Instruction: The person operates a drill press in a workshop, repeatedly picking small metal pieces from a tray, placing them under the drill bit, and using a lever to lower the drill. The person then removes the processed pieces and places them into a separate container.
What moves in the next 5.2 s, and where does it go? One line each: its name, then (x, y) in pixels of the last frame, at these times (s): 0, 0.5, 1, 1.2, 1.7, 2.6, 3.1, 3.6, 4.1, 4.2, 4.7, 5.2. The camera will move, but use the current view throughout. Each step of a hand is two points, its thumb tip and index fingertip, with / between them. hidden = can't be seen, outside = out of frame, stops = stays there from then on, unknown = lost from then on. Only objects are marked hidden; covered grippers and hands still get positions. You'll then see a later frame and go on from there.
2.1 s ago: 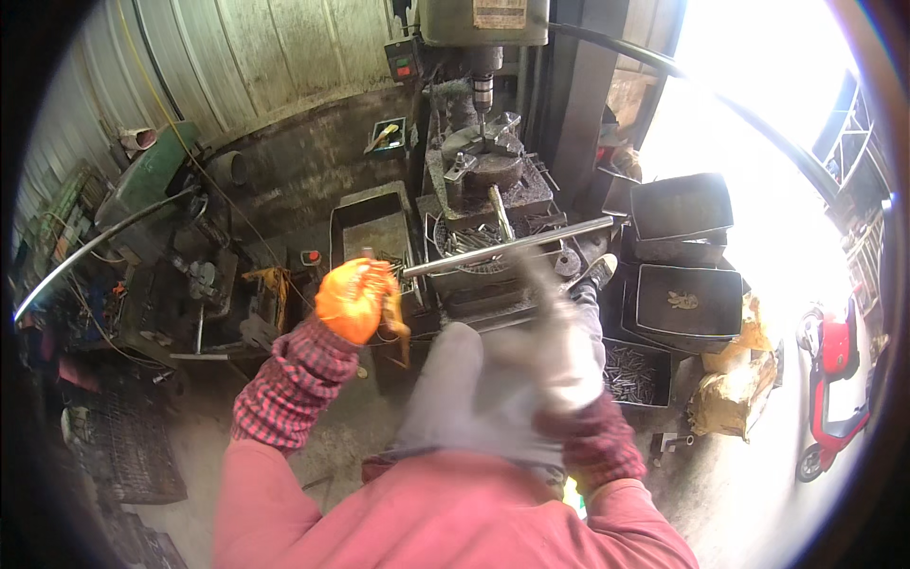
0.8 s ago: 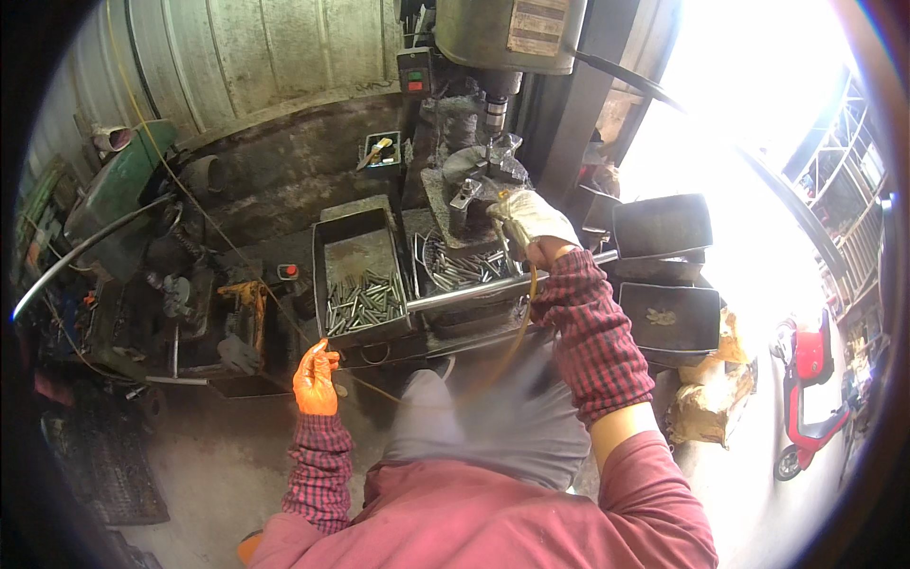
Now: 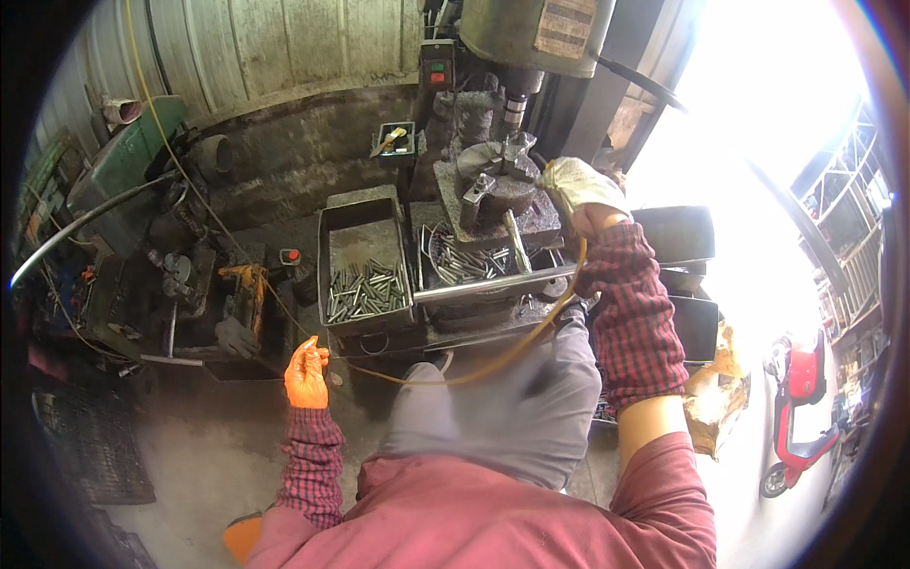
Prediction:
yellow air blow gun with hose: (549, 178) (517, 173) (361, 150) (302, 255) (363, 313) stops
steel T-handle chuck key: (523, 277) (523, 277) (523, 277) (523, 277) (523, 277) (524, 283) (500, 240) (533, 306) (528, 307) (528, 307) (525, 278) (530, 263)
small steel pin: hidden hidden hidden hidden hidden hidden hidden hidden hidden (379, 275) (489, 145) (496, 154)
left hand: (311, 348)/(314, 338) (297, 354)/(300, 344) (274, 368)/(276, 356) (262, 398)/(263, 388) (282, 439)/(283, 431) (479, 324)/(480, 301) (413, 316)/(404, 304) (356, 300)/(353, 289) (381, 295)/(375, 288) (383, 277)/(378, 273) (483, 146)/(483, 142) (495, 162)/(493, 159)
right hand: (557, 186)/(548, 179) (537, 187)/(530, 182) (371, 145)/(374, 142) (313, 267)/(319, 260) (370, 329)/(369, 326) (598, 215)/(580, 226) (461, 236)/(463, 236) (496, 321)/(512, 298) (554, 317)/(569, 294) (562, 313)/(573, 292) (496, 307)/(513, 244) (549, 276)/(548, 239)

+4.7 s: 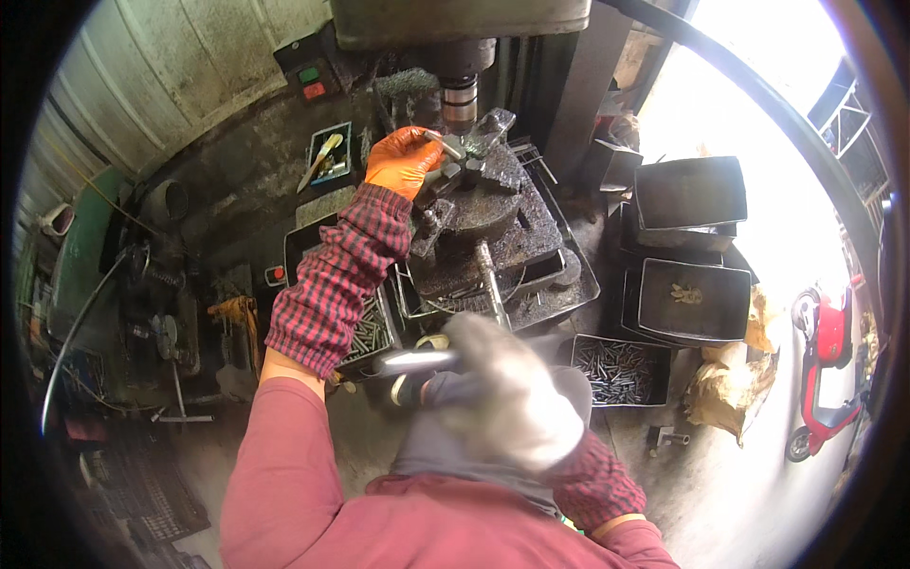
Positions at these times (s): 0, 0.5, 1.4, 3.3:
small steel pin: (445, 144) (460, 150) (463, 151) (463, 175)
left hand: (437, 144)/(437, 138) (460, 160)/(458, 154) (465, 162)/(460, 156) (301, 161)/(299, 159)
right hand: (462, 404)/(476, 327) (532, 361)/(528, 315) (512, 328)/(505, 320) (571, 288)/(601, 302)

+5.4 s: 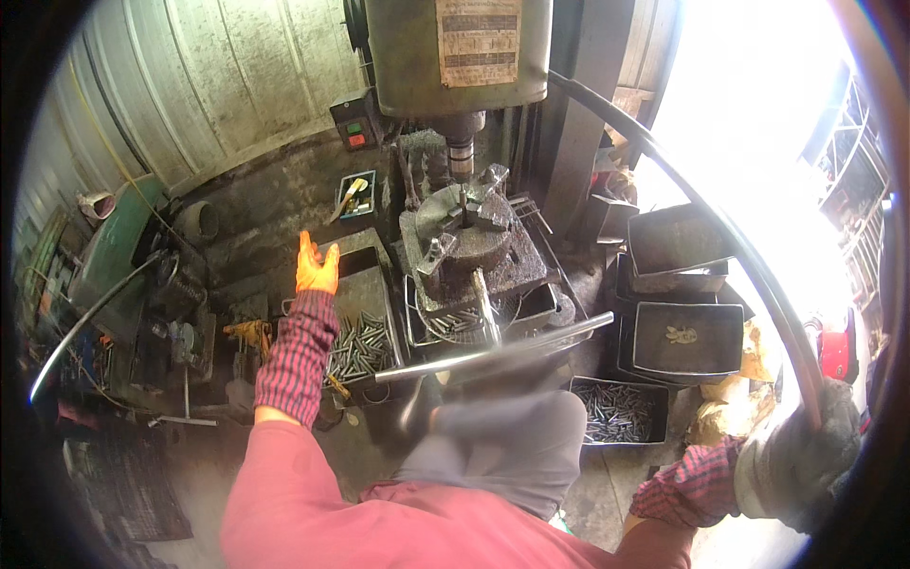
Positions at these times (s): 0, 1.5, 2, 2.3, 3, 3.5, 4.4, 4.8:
long steel drill press feed lever: (718, 218) (684, 223) (677, 233) (673, 236) (671, 240) (684, 230) (698, 216) (706, 212)
left hand: (334, 249)/(302, 234) (327, 463)/(323, 469) (326, 467)/(321, 471) (324, 467)/(321, 473) (326, 467)/(322, 473) (329, 467)/(326, 473) (337, 465)/(333, 472) (338, 465)/(334, 471)
right hand: (848, 382)/(862, 401) (796, 419)/(776, 452) (768, 420)/(747, 450) (761, 426)/(738, 453) (759, 423)/(730, 454) (781, 412)/(760, 446) (803, 488)/(779, 477) (811, 405)/(793, 441)

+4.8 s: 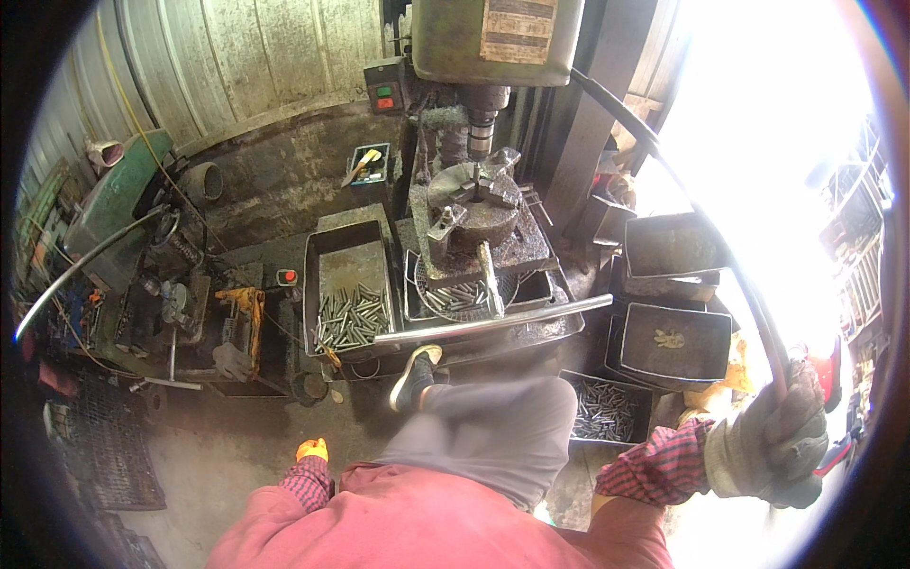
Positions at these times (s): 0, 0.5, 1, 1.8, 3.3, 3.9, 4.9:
small steel pin: (476, 191) (476, 191) (476, 191) (476, 191) (478, 177) (475, 176) (442, 159)
long steel drill press feed lever: (705, 208) (714, 204) (726, 200) (763, 196) (742, 187) stops
left hand: (321, 439)/(317, 445) (324, 441)/(319, 447) (323, 440)/(320, 447) (382, 344)/(361, 309) (479, 186)/(471, 183) (477, 182)/(474, 180) (446, 161)/(444, 155)
right hand: (801, 392)/(785, 426) (815, 360)/(810, 394) (831, 351)/(834, 377) (877, 333)/(868, 286) (382, 328)/(386, 299) (423, 356)/(425, 315) (547, 406)/(556, 382)

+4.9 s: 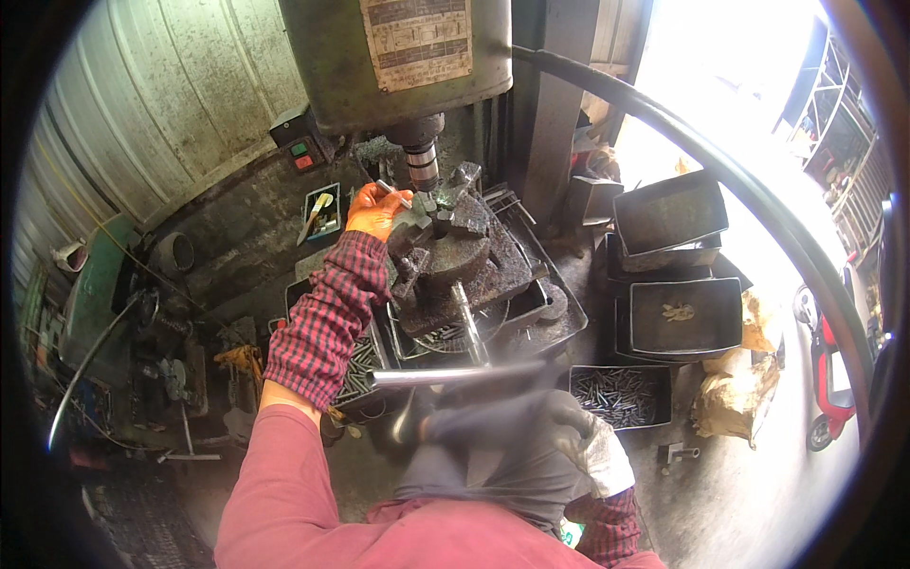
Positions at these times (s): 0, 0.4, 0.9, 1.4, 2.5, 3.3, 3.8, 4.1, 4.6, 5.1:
small steel pin: (394, 193) (420, 204) (435, 204) (435, 204) (436, 224) stops
small wooden-handled brush: (314, 218) (314, 218) (314, 218) (314, 218) (314, 218) (308, 224) (398, 217) (361, 212) (316, 214) (307, 227)
left hand: (400, 191)/(397, 185) (419, 200)/(419, 196) (438, 216)/(432, 208) (438, 214)/(434, 208) (307, 224)/(281, 210) (292, 228)/(290, 226) (362, 235)/(370, 227) (338, 226)/(343, 219) (310, 232)/(294, 225) (345, 393)/(338, 381)
right hand: (553, 442)/(559, 413) (553, 447)/(558, 416) (446, 379)/(454, 367) (496, 378)/(489, 332) (570, 310)/(588, 332) (570, 307)/(586, 324) (564, 309)/(582, 334) (565, 311)/(579, 329) (569, 312)/(585, 333) (852, 308)/(879, 306)

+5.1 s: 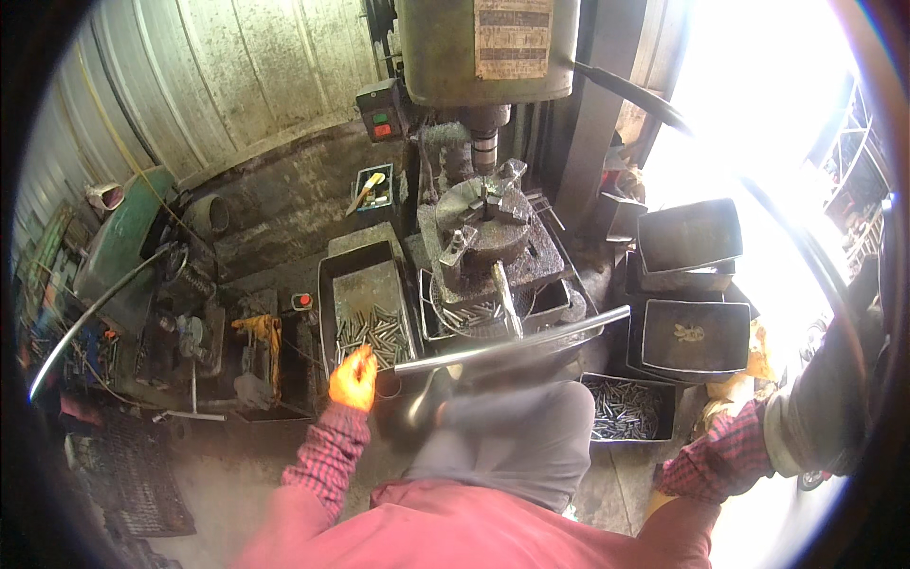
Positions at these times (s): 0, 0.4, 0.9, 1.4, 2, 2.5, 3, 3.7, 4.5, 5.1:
long steel drill press feed lever: (768, 199) (738, 237) (714, 240) (711, 238) (709, 252) (699, 247) (691, 241) (693, 243) (707, 235) (710, 234)
left hand: (371, 362)/(365, 350) (354, 455)/(350, 456) (348, 489)/(338, 495) (345, 464)/(341, 471) (341, 475)/(332, 479) (339, 473)/(334, 479) (340, 474)/(332, 478) (347, 472)/(340, 478) stops
right hand: (845, 297)/(869, 294) (826, 313)/(837, 349) (803, 334)/(811, 372) (791, 340)/(790, 391) (775, 344)/(769, 405) (766, 363)/(754, 413) (752, 366)/(762, 396) (775, 351)/(775, 384) (795, 339)/(804, 369) (820, 327)/(822, 362)

